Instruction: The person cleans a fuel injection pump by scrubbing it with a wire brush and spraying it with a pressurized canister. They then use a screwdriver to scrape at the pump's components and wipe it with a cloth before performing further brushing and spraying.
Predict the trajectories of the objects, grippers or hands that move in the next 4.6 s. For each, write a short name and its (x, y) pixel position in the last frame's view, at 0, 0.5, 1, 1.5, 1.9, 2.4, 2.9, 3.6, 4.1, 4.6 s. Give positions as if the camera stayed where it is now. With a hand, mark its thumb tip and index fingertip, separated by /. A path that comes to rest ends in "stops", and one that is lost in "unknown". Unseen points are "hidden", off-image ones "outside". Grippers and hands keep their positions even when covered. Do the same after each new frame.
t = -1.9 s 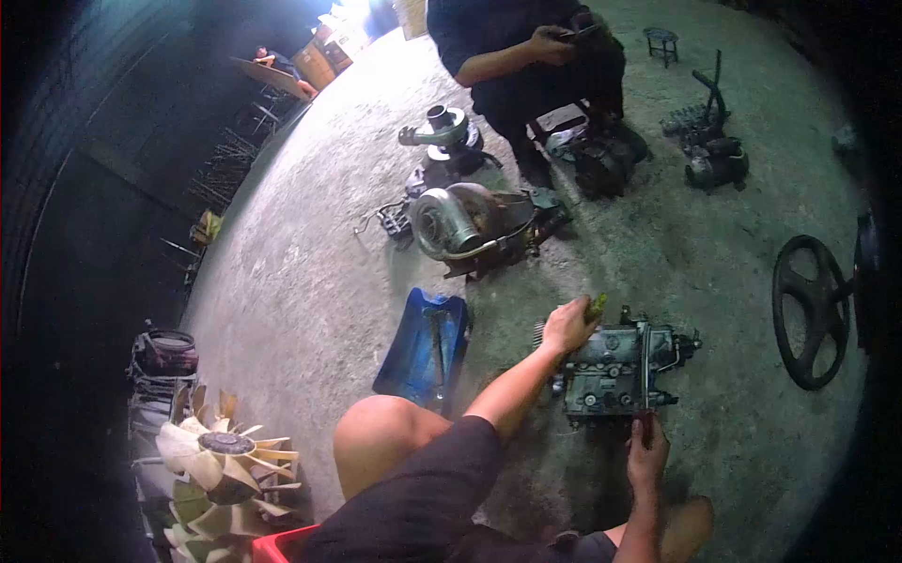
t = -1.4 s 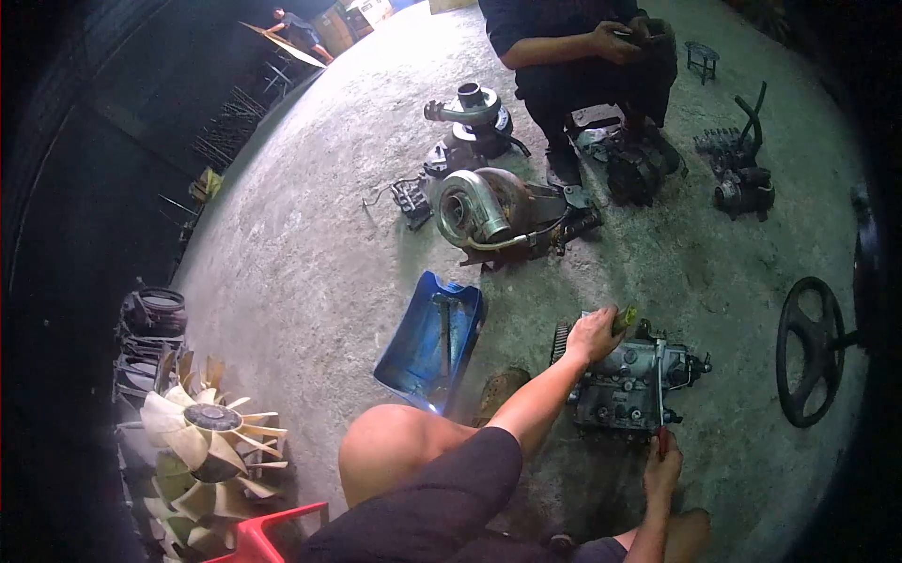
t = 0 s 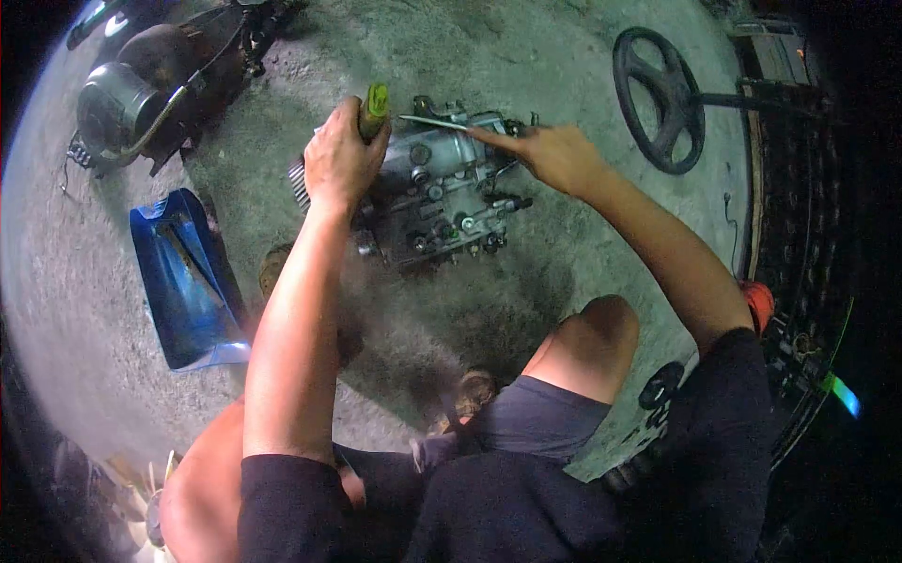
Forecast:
wire brush with red handle: (462, 129) (487, 146) (471, 145) (408, 121) (414, 139) (383, 125) (363, 134) (393, 200) (381, 161) (337, 134)
small yellow-topped bottle: (374, 113) (370, 112) (368, 112) (364, 111) (104, 42) (152, 273) (163, 307) (169, 301) (166, 296) (161, 311)
left hand: (385, 115)/(356, 111) (384, 119)/(355, 114) (389, 111)/(359, 112) (386, 111)/(358, 107) (132, 44)/(138, 54) (166, 253)/(175, 238) (169, 289)/(178, 275) (174, 284)/(188, 269) (171, 280)/(187, 267) (167, 298)/(178, 285)
right hand: (525, 150)/(474, 127) (544, 188)/(503, 150) (498, 194)/(481, 148) (434, 160)/(420, 118) (431, 168)/(421, 126) (395, 149)/(387, 114) (371, 155)/(369, 123) (393, 228)/(398, 183) (383, 186)/(388, 149) (339, 153)/(337, 121)

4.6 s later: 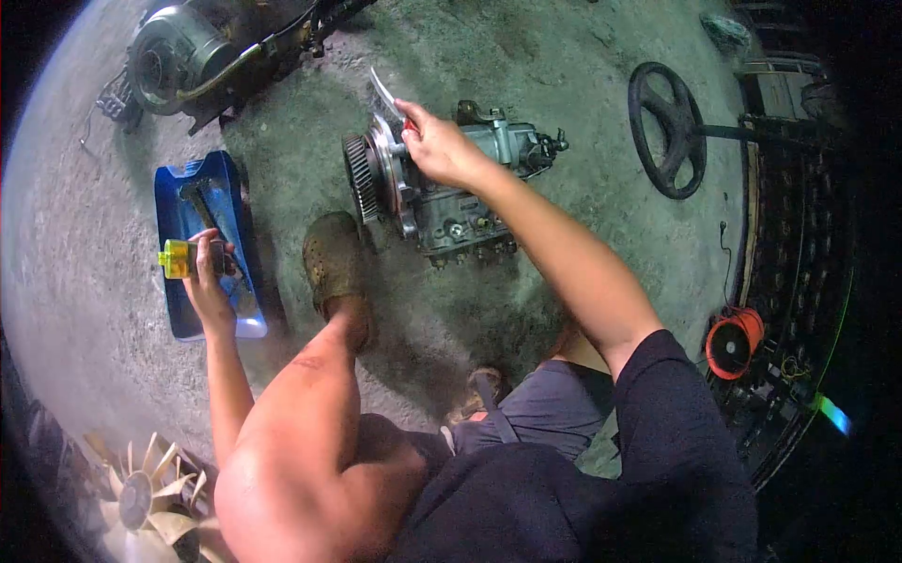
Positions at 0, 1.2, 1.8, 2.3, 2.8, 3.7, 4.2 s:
wire brush with red handle: (402, 117) (408, 125) (435, 165) (427, 155) (418, 127) (431, 142) (439, 149)
small yellow-topped bottle: (192, 259) (183, 268) (187, 257) (180, 283) (190, 263) (182, 262) (176, 288)
left hand: (203, 245)/(213, 237) (193, 250)/(203, 244) (201, 238)/(213, 234) (189, 268)/(201, 259) (199, 246)/(212, 240) (188, 244)/(203, 234) (179, 270)/(194, 260)
right hand: (403, 133)/(402, 107) (417, 149)/(412, 109) (445, 196)/(436, 159) (440, 179)/(433, 140) (427, 147)/(414, 115) (447, 161)/(432, 128) (453, 169)/(436, 132)

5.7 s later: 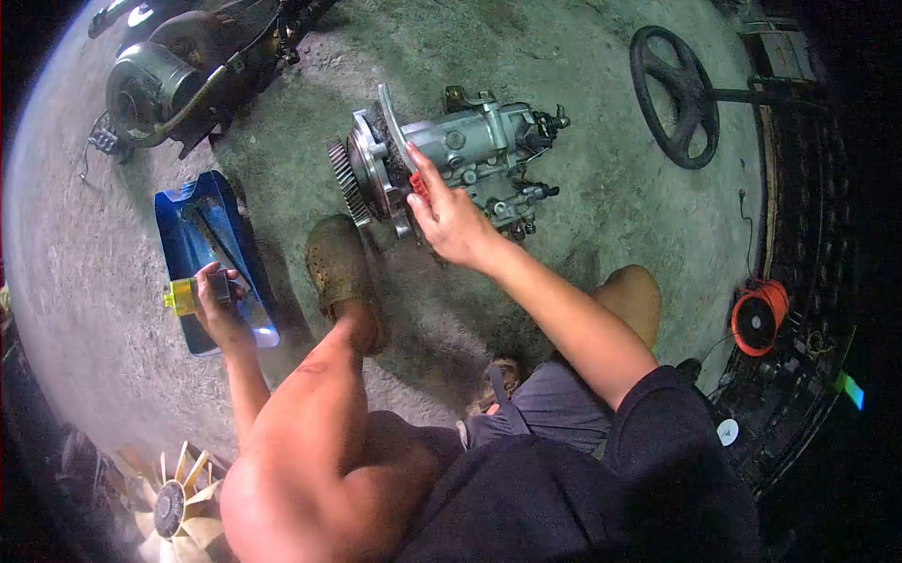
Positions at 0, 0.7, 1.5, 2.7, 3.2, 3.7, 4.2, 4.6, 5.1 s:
wire brush with red handle: (407, 159) (435, 233) (419, 180) (441, 216) (464, 210) (462, 195) (468, 129) (460, 104) (519, 120)
small yellow-topped bottle: (196, 293) (199, 317) (195, 296) (216, 293) (214, 288) (219, 290) (227, 300) (225, 294) (224, 287)
left hand: (199, 277)/(217, 265) (200, 299)/(214, 287) (198, 279)/(214, 268) (221, 277)/(237, 267) (218, 271)/(235, 261) (225, 274)/(242, 267) (234, 284)/(248, 278) (231, 279)/(243, 272) (231, 274)/(244, 267)
right hand: (416, 203)/(420, 146) (452, 283)/(450, 233) (433, 240)/(435, 186) (450, 275)/(455, 221) (471, 268)/(478, 214) (470, 252)/(477, 195) (490, 180)/(484, 132) (478, 153)/(466, 105) (527, 170)/(531, 118)

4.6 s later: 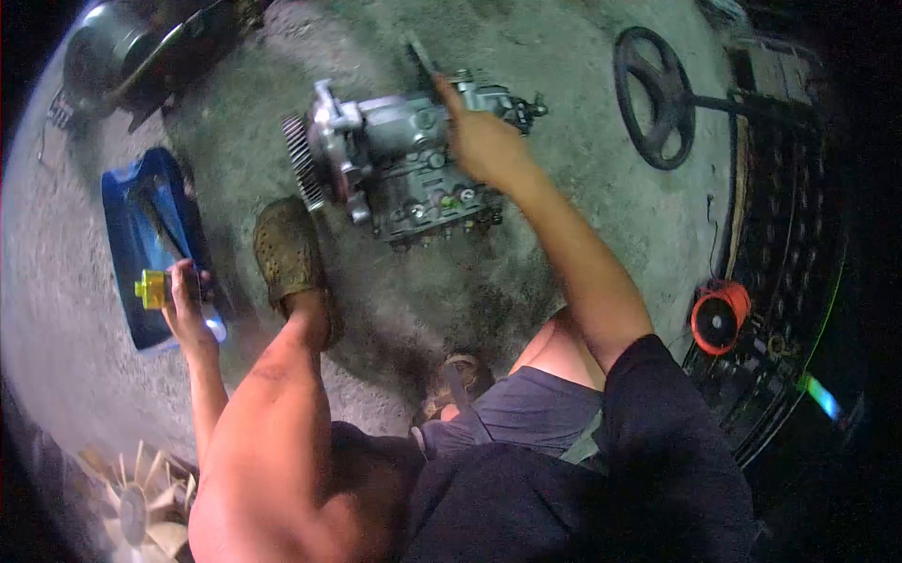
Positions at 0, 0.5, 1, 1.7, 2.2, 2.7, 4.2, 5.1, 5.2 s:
wire brush with red handle: (437, 80) (501, 103) (503, 86) (515, 106) (521, 86) (508, 100) (561, 76) (508, 89) (536, 73)
small yellow-topped bottle: (166, 289) (165, 280) (165, 254) (362, 52) (372, 66) stops
left hand: (172, 272)/(186, 263) (172, 265)/(186, 256) (185, 238)/(195, 230) (395, 60)/(390, 56) (399, 80)/(393, 78) (394, 80)/(392, 79) (400, 80)/(390, 78) stops
right hand: (451, 135)/(444, 82) (504, 158)/(514, 102) (498, 139)/(516, 85) (491, 164)/(520, 117) (496, 130)/(523, 84) (491, 153)/(514, 105) (529, 118)/(559, 81) (499, 138)/(526, 93) (499, 137)/(527, 91)

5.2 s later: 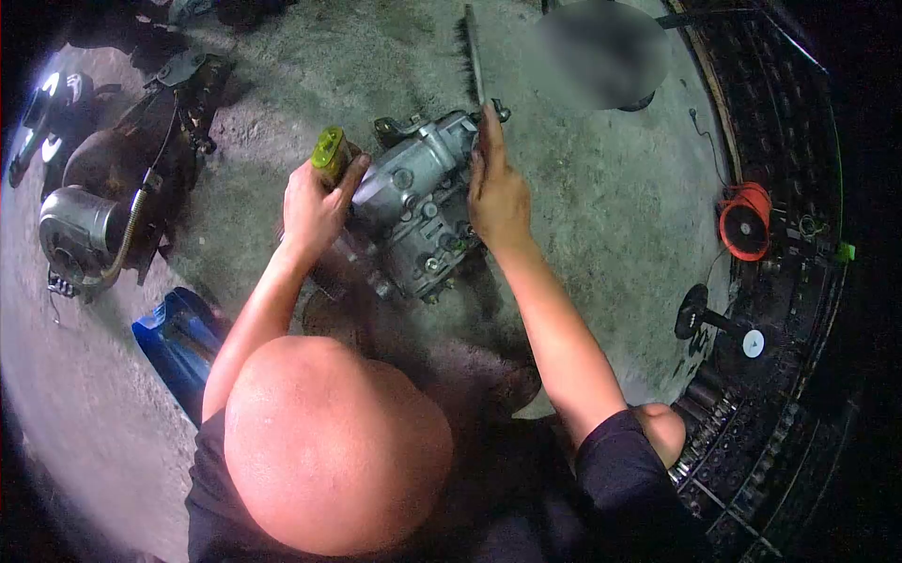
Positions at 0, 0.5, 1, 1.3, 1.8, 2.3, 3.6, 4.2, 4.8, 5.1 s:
wire brush with red handle: (481, 96) (461, 117) (458, 132) (456, 132) (462, 128) (479, 124) (457, 126) (452, 141) (446, 130) (457, 127)
right hand: (474, 171)/(480, 118) (467, 166)/(482, 138) (469, 165)/(479, 180) (459, 169)/(461, 183) (463, 163)/(469, 172) (470, 142)/(458, 161) (463, 148)/(447, 177) (460, 167)/(461, 196) (452, 161)/(453, 182) (457, 157)/(460, 178)

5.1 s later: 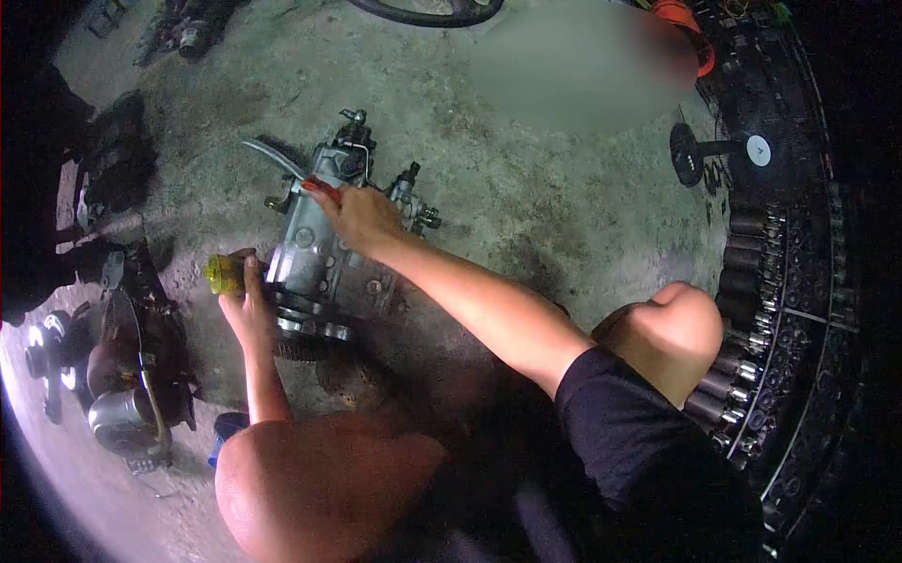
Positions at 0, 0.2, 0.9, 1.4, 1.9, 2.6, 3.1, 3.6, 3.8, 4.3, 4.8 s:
wire brush with red handle: (300, 175) (254, 221) (303, 176) (313, 179) (325, 160) (336, 113) (337, 122) (314, 201) (311, 180) (306, 181) (284, 123)
left hand: (249, 260)/(254, 259) (249, 262)/(255, 259) (248, 258)/(253, 257) (249, 258)/(253, 260) (251, 262)/(255, 264) (253, 264)/(256, 265) (252, 262)/(255, 265) (251, 260)/(254, 263) (242, 260)/(244, 259) (230, 261)/(239, 260) (224, 261)/(233, 264)
right hand: (313, 199)/(338, 207) (293, 241)/(312, 214) (315, 188)/(350, 210) (338, 205)/(349, 194) (341, 200)/(352, 185) (336, 159)/(355, 148) (338, 189)/(352, 175) (348, 229)/(358, 208) (346, 213)/(360, 189) (338, 215)/(350, 191) (301, 185)/(320, 171)

